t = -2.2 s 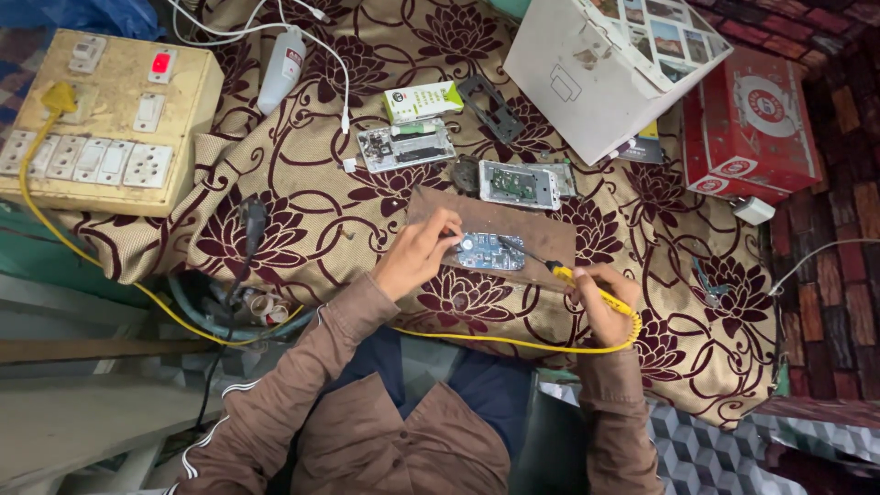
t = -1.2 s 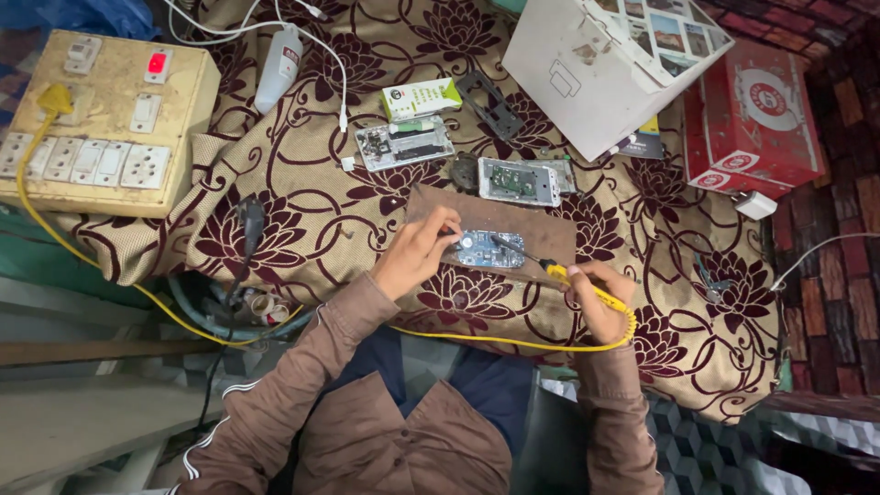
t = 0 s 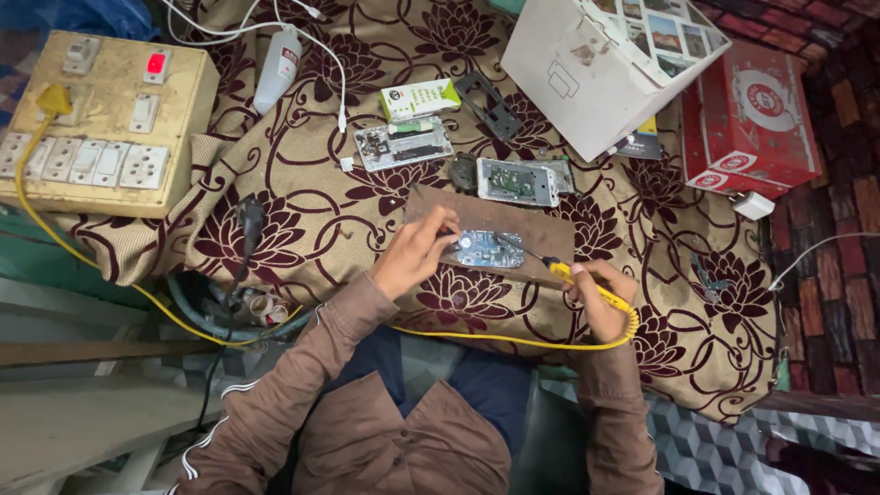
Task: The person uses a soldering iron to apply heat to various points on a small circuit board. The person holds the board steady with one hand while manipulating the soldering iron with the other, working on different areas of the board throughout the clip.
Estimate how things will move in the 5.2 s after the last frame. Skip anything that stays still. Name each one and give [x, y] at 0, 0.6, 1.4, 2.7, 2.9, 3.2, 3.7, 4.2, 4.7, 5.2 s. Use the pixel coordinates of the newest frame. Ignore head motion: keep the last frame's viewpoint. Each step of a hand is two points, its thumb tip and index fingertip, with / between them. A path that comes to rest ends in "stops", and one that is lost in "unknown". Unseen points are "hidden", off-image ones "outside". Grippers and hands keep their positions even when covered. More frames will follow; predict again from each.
yellow soldering iron: [560, 268] [561, 269] [557, 271] [538, 276] [541, 276] [535, 278] [536, 276] [531, 273] [527, 274] [534, 277]
right hand: [576, 269]/[568, 272] [576, 271]/[568, 274] [574, 273]/[566, 276] [554, 278]/[547, 281] stops

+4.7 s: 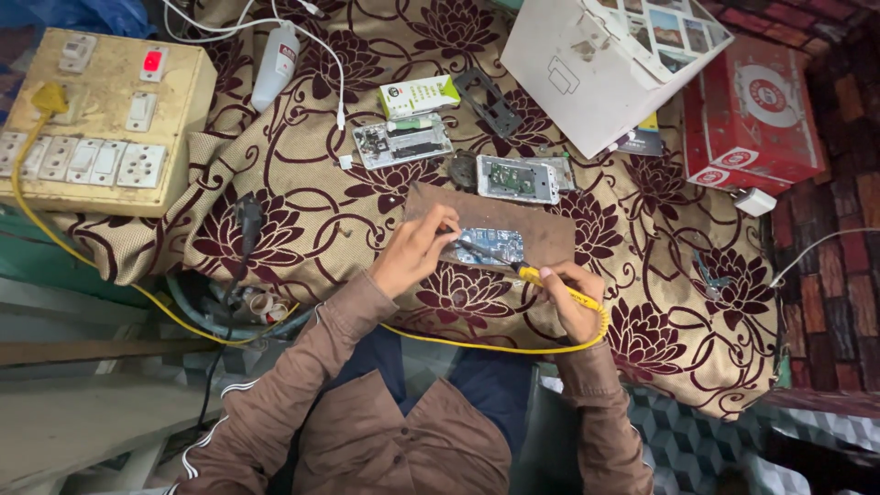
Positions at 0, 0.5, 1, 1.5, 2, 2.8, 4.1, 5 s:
yellow soldering iron: [528, 272] [535, 275] [537, 270] [537, 273] [544, 266] [546, 265] [548, 265] [541, 269]
right hand: [544, 274]/[538, 277] [551, 274]/[544, 280] [554, 272]/[546, 277] [554, 274]/[547, 281] [563, 267]/[555, 276] [565, 268]/[557, 272] [563, 270]/[556, 269] [548, 283]/[550, 269]

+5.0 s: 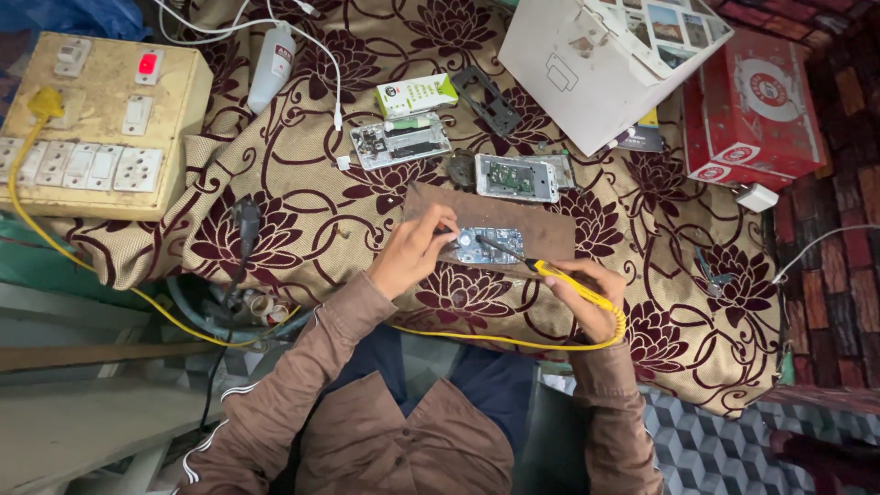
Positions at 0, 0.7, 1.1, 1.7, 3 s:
yellow soldering iron: [543, 268] [530, 274] stops
right hand: [550, 282]/[552, 267] [542, 283]/[539, 276] stops

